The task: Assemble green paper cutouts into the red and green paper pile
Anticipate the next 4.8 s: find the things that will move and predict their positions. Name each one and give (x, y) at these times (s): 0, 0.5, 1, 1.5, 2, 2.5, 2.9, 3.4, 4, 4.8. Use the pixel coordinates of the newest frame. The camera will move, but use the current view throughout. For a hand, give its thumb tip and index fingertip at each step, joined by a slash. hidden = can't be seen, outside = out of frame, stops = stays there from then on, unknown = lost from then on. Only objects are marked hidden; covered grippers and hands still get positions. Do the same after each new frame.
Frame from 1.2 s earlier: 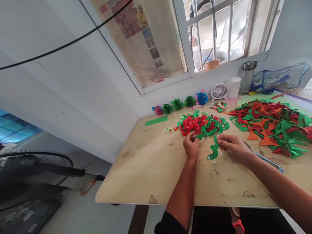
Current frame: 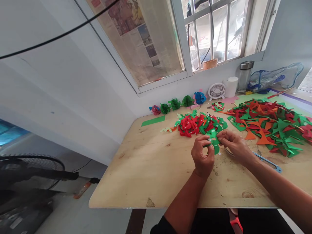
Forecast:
green wavy paper cutout: (215, 145) (218, 139) (217, 143) stops
green paper cutout with tape tabs: (212, 135) (217, 137) (217, 140) (217, 141) stops
left hand: (210, 145)/(211, 145) (215, 149)/(221, 146) (210, 143)/(207, 133) (214, 141)/(213, 139) (215, 141)/(214, 141) (216, 141)/(214, 142) stops

